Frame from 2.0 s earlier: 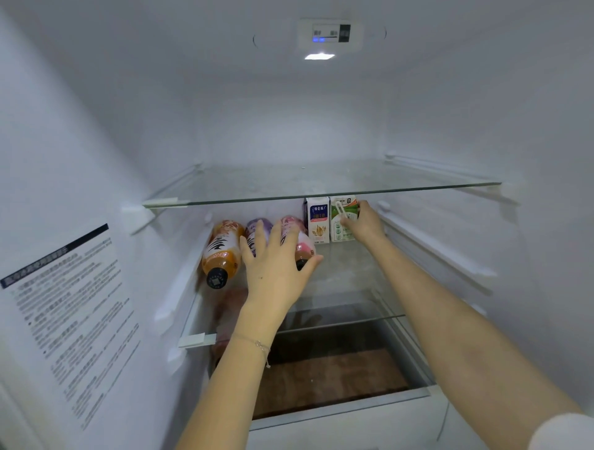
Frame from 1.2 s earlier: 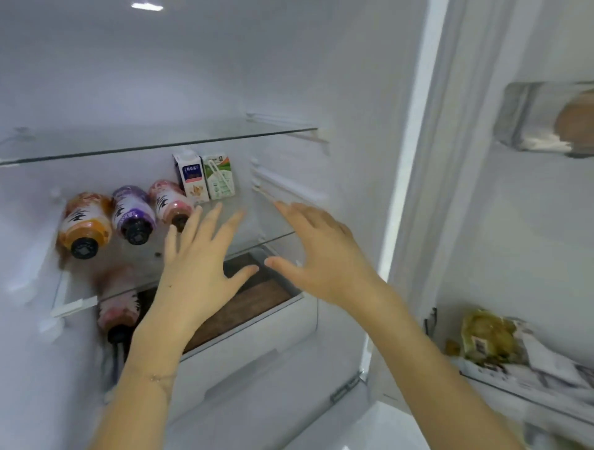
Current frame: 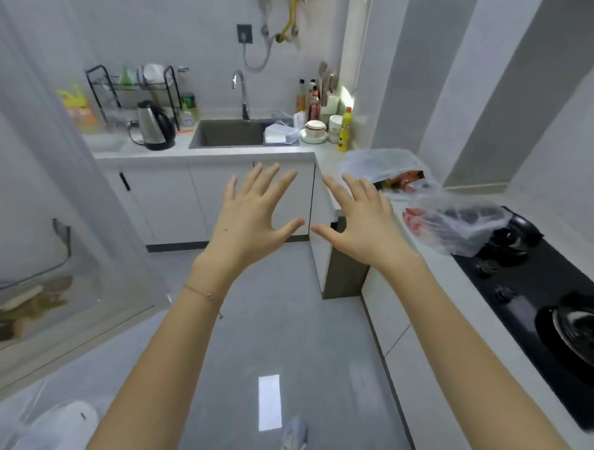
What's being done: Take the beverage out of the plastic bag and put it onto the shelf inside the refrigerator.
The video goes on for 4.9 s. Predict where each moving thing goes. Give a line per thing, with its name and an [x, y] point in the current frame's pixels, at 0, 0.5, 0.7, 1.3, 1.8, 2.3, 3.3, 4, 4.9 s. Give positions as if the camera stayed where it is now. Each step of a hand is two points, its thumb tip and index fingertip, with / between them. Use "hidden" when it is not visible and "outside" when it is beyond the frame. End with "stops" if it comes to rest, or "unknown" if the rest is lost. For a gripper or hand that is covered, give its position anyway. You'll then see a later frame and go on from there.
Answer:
left hand: [302, 216]/[293, 166] [363, 165]/[360, 136] [374, 164]/[372, 140] [375, 167]/[370, 154] [362, 170]/[359, 160] [371, 171]/[375, 172] [343, 167]/[349, 165] [336, 170]/[345, 170] [343, 189]/[341, 179]
right hand: [314, 220]/[327, 170] [388, 176]/[408, 150] [398, 173]/[415, 153] [392, 167]/[398, 153] [377, 169]/[383, 163] [377, 173]/[381, 170] [367, 177]/[366, 171] [355, 175]/[354, 168] [353, 191]/[356, 184]

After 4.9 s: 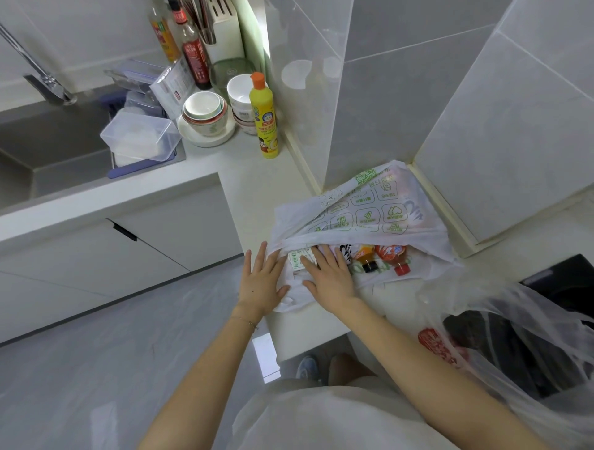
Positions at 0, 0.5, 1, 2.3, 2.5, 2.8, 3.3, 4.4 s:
green and white drink carton: [303, 260] [311, 269] [305, 272] [312, 263] [321, 266] [338, 273] [337, 259] [299, 256]
purple drink bottle with black cap: [354, 269] [354, 269] [354, 269] [354, 269] [354, 269] [354, 269] [354, 269] [331, 264]
left hand: [286, 291]/[279, 261] [304, 291]/[292, 259] [297, 285]/[283, 260] [313, 272]/[305, 251] [324, 279]/[319, 252] [323, 276]/[308, 245] [328, 246]/[334, 254] [310, 262]/[293, 257]
right hand: [307, 294]/[310, 269] [310, 297]/[317, 288] [317, 303]/[315, 271] [326, 246]/[321, 258] [327, 246]/[323, 258] [342, 269]/[340, 260] [351, 276]/[349, 240] [333, 287]/[344, 292]

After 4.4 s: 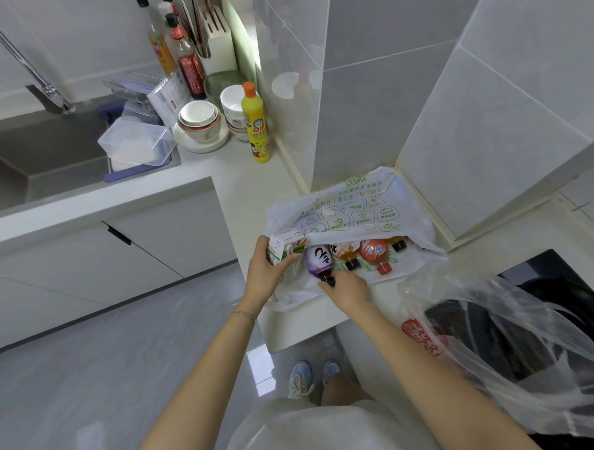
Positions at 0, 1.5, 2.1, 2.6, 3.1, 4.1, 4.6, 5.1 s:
green and white drink carton: [287, 249] [263, 250] outside hidden hidden hidden hidden hidden
purple drink bottle with black cap: [319, 261] [316, 262] outside hidden hidden hidden hidden hidden
left hand: [297, 255]/[281, 250] [270, 245]/[252, 239] outside unknown
right hand: [320, 281]/[331, 286] [302, 271]/[323, 238] outside unknown

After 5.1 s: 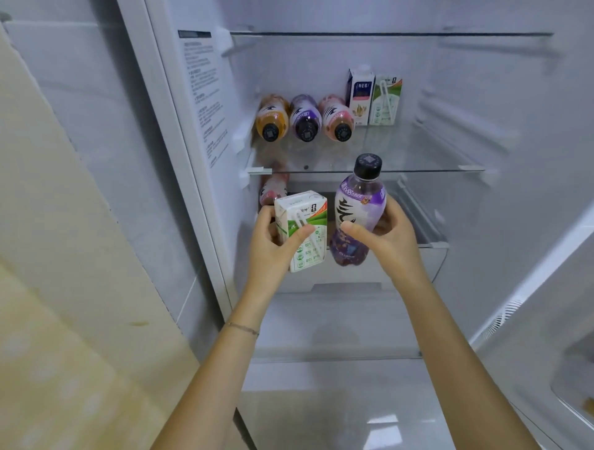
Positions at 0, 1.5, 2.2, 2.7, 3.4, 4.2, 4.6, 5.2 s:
green and white drink carton: [303, 231] [286, 231] [292, 233] [295, 227] [306, 225] [397, 146] [398, 119] [419, 103]
purple drink bottle with black cap: [356, 212] [329, 227] [323, 204] [307, 194] [313, 192] stops
left hand: [311, 226]/[293, 215] [288, 226]/[276, 218] [294, 230]/[281, 221] [298, 224]/[285, 214] [310, 222]/[297, 213] [381, 120]/[383, 97] [385, 101]/[373, 77] [361, 123]/[341, 94]
right hand: [340, 227]/[359, 196] [331, 265]/[327, 208] [328, 238]/[326, 197] [306, 219]/[316, 185] [322, 240]/[315, 213] [396, 157]/[407, 135] [397, 121]/[410, 107] [411, 102]/[433, 102]

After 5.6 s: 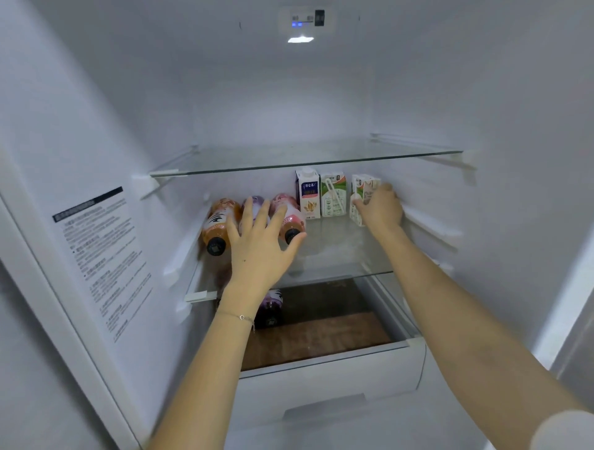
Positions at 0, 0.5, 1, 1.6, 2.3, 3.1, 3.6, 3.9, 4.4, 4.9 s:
green and white drink carton: [365, 198] [360, 193] [358, 187] [350, 199] hidden hidden hidden hidden hidden hidden
left hand: [302, 229]/[282, 200] [306, 227]/[286, 198] [298, 227]/[277, 197] [348, 282]/[327, 235] unknown
right hand: [355, 201]/[380, 193] [354, 210]/[363, 203] [344, 204]/[354, 201] [350, 255]/[379, 213] unknown

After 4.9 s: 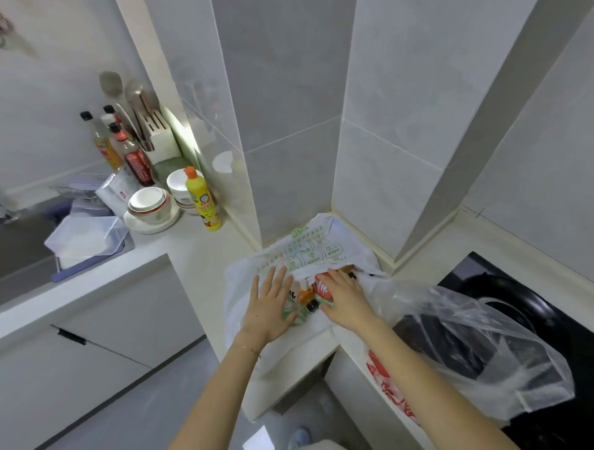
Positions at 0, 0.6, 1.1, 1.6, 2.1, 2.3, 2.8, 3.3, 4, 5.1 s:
orange drink bottle with black cap: [303, 296] [303, 296] [303, 296] [298, 271] [272, 286] [274, 291] [275, 292] [274, 293] [274, 292] outside
red drink bottle with red cap: [324, 289] [324, 289] [324, 289] [324, 286] [324, 283] [326, 288] [322, 285] [318, 298] [316, 288] outside
left hand: [297, 312]/[285, 286] [290, 313]/[288, 289] [287, 321]/[291, 278] [303, 286]/[290, 254] [289, 296]/[270, 278] [291, 301]/[272, 280] [289, 302]/[272, 276] [290, 301]/[271, 278] [290, 300]/[271, 278] outside
right hand: [320, 302]/[317, 273] [306, 318]/[313, 297] [305, 319]/[317, 310] [299, 268]/[310, 263] [322, 290]/[332, 279] [329, 308]/[337, 301] [324, 293]/[330, 294] [310, 274]/[323, 277] [303, 305]/[315, 267] outside

